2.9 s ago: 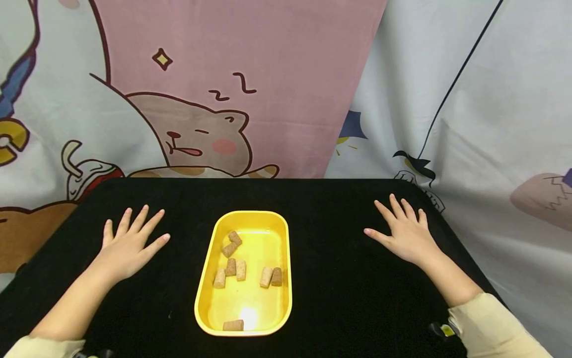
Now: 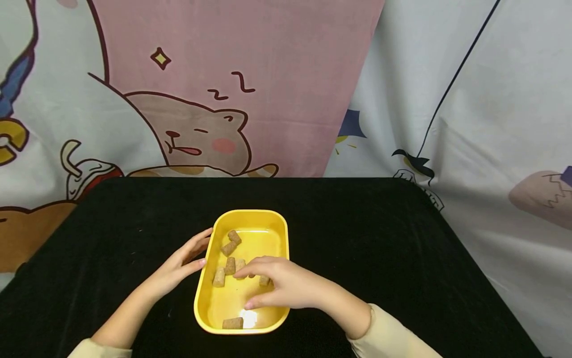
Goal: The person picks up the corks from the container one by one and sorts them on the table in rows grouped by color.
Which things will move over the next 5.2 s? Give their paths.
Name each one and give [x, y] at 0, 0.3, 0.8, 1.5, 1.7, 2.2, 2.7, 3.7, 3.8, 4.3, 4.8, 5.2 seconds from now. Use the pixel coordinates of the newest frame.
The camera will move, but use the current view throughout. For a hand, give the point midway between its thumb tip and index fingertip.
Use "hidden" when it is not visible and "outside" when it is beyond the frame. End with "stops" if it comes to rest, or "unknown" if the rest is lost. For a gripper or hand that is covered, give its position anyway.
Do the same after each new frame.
light tan cork: [232, 323] [232, 323] [232, 323] [233, 323] [233, 324] [233, 311] [237, 290] [274, 241] [279, 236] [297, 225] [306, 221] [308, 226]
right hand: [245, 292] [242, 299] [241, 314] [240, 325] [240, 325] [240, 311] [244, 290] [283, 241] [289, 236] [307, 222] [316, 216] [316, 220]

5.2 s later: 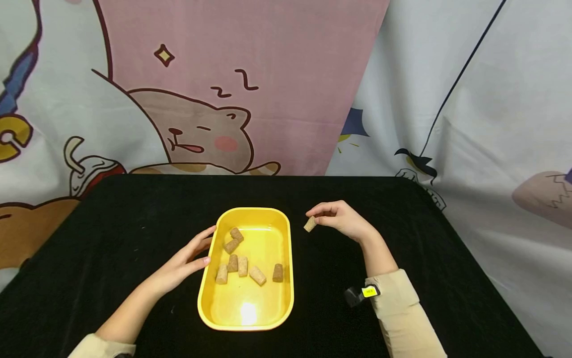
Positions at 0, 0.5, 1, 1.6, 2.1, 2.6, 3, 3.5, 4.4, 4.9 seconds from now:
right hand: [318, 218] [314, 227] [309, 230] [308, 227] [295, 221] [266, 254] [258, 269] [259, 277] [257, 275] [256, 273]

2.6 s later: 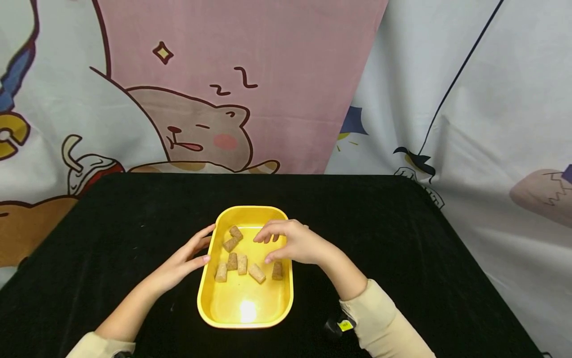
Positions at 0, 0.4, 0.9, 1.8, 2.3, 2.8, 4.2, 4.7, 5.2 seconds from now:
light tan cork: [256, 273] [256, 273] [257, 274] [256, 272] [254, 270] [262, 252] [318, 224] [320, 231] [319, 232]
right hand: [265, 253] [257, 267] [259, 275] [257, 273] [256, 271] [268, 254] [326, 225] [327, 232] [326, 232]

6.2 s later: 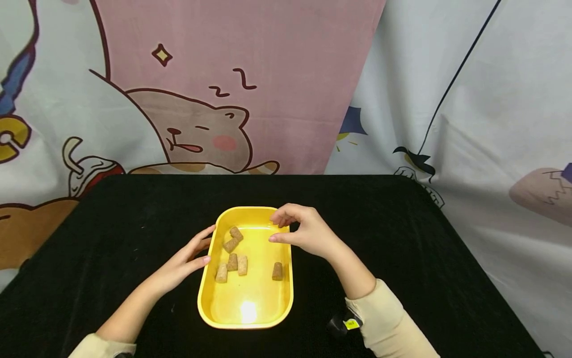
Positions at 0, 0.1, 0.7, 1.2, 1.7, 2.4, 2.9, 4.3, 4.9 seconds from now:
light tan cork: [242, 266] [242, 266] [242, 266] [242, 265] [242, 265] [243, 264] [240, 260] [301, 228] [331, 221]
right hand: [277, 232] [270, 236] [250, 256] [246, 267] [247, 268] [247, 267] [245, 263] [307, 230] [338, 223]

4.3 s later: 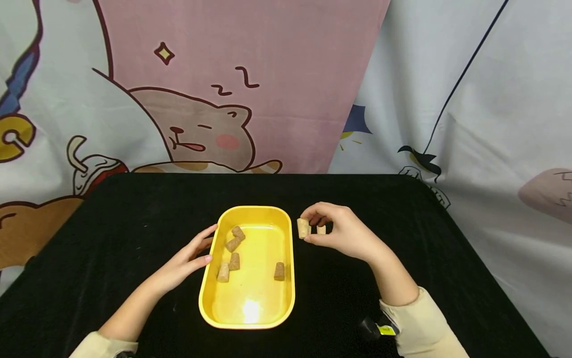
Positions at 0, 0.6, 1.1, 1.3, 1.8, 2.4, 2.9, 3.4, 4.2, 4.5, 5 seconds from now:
light tan cork: [303, 229] [334, 222] [338, 227] [337, 229] [336, 234] stops
right hand: [310, 230] [341, 223] [347, 228] [346, 230] [344, 234] [344, 232] [334, 221] [302, 236] [246, 264] [236, 269] [228, 274]

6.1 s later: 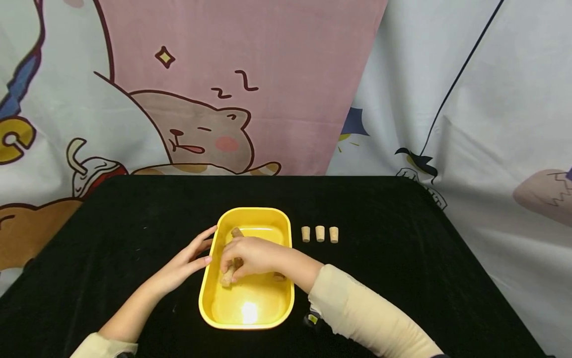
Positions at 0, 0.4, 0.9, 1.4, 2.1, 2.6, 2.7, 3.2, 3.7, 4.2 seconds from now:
light tan cork: [228, 278] [230, 268] [239, 254] [272, 241] [326, 223] [345, 221] [346, 222] [349, 230] [347, 235] [348, 235]
right hand: [233, 279] [236, 270] [248, 257] [279, 245] [333, 228] [353, 223] [355, 223] [356, 231] stops

